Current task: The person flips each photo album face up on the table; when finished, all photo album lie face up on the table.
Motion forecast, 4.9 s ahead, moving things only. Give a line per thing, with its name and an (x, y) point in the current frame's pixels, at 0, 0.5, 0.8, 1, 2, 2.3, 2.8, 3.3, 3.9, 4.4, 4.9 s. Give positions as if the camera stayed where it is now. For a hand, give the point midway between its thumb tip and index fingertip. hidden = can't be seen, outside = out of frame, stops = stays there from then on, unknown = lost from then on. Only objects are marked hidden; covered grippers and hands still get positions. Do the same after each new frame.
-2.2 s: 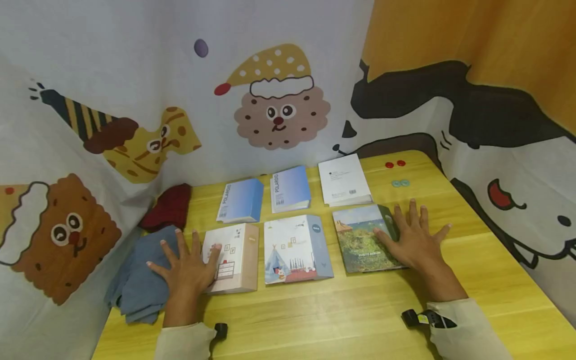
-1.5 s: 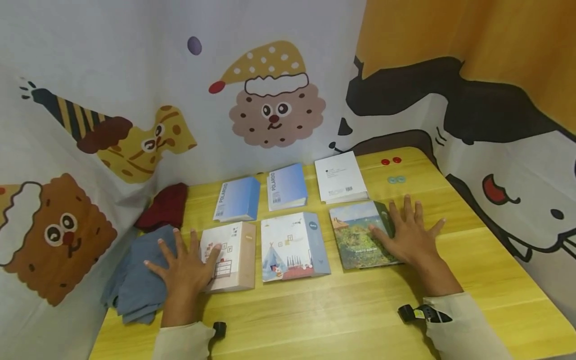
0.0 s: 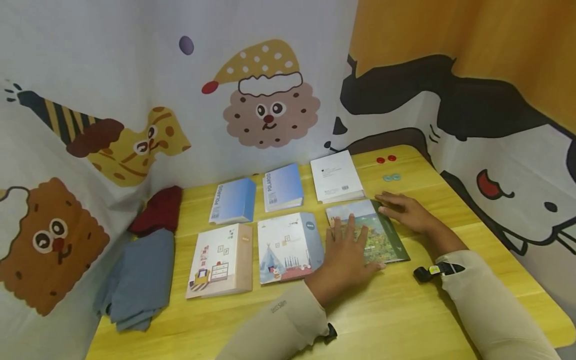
green landscape photo album: (365, 233) (365, 234) (368, 233) (373, 232) (386, 223) (373, 224) (367, 229) (365, 235) stops
left hand: (378, 244) (381, 246) (383, 244) (384, 242) (385, 237) (381, 240) (369, 243) (361, 257) (358, 257) (351, 261) (312, 261)
right hand: (381, 203) (379, 207) (382, 204) (385, 200) (392, 196) (380, 204) (372, 215) (366, 222) (362, 221) (360, 220) (324, 226)

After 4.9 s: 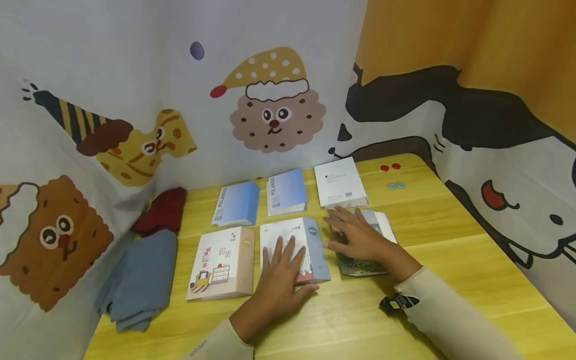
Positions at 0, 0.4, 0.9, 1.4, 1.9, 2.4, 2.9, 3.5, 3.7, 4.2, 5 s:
photo album with blue tent cover: (294, 252) (294, 252) (294, 252) (295, 251) (297, 248) (301, 239) stops
right hand: (326, 231) (315, 232) (314, 232) (313, 232) (314, 227) (310, 223) (305, 232) (311, 238) (310, 240) (309, 241) (268, 244)

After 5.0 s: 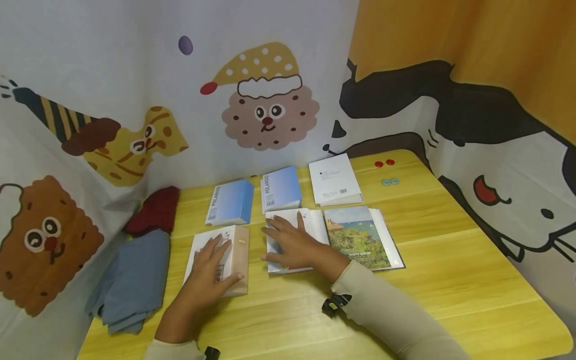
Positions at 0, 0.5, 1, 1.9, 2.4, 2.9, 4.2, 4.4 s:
beige photo album with room illustration: (218, 262) (217, 261) (219, 261) (221, 250) (213, 254) (222, 255) (219, 262) (219, 262)
left hand: (238, 258) (238, 271) (239, 270) (215, 252) (201, 256) (203, 265) (290, 222) (313, 217)
right hand: (262, 243) (244, 247) (242, 244) (230, 238) (221, 258) (233, 266) (325, 207) (339, 202)

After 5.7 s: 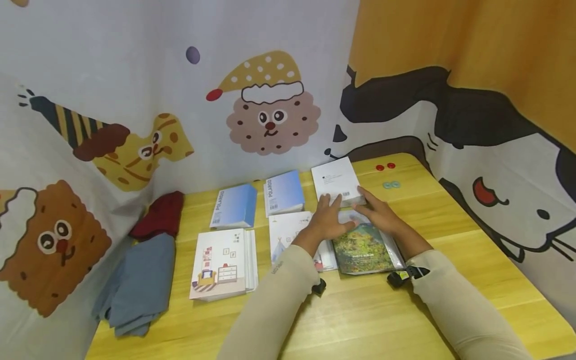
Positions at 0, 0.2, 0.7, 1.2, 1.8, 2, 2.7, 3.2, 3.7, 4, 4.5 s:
left hand: (350, 207) (349, 206) (343, 199) (334, 192) (330, 191) (329, 192) (327, 196) (330, 198) (328, 195) (303, 195) (279, 205)
right hand: (359, 194) (360, 190) (359, 186) (343, 198) (342, 198) (342, 199) (341, 203) (341, 205) (341, 204) (332, 202) (299, 201)

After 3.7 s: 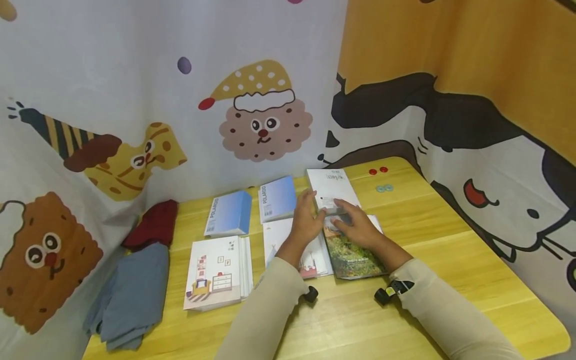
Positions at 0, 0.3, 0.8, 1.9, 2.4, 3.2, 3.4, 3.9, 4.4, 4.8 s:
left hand: (322, 200) (296, 201) (274, 210) (280, 210) (275, 201) (269, 206) (270, 207) (271, 209) stops
right hand: (335, 209) (326, 207) (293, 207) (281, 209) (281, 209) (278, 218) (282, 220) (290, 221) stops

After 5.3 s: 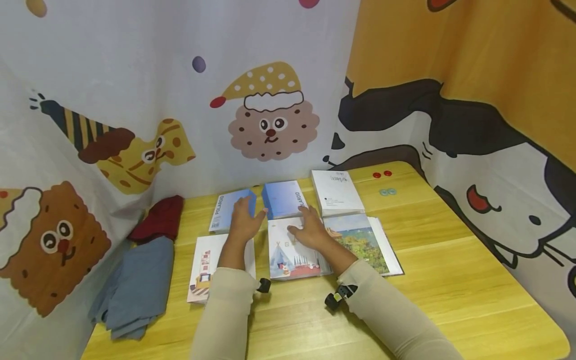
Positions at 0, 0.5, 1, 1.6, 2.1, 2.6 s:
blue gradient Polaroid album: (233, 210) (233, 211) (234, 210) (235, 208) (247, 204) (230, 201)
left hand: (258, 204) (236, 213) (239, 217) (235, 213) (239, 207) (220, 198)
right hand: (295, 217) (280, 219) (249, 225) (252, 227) (251, 224) (249, 223)

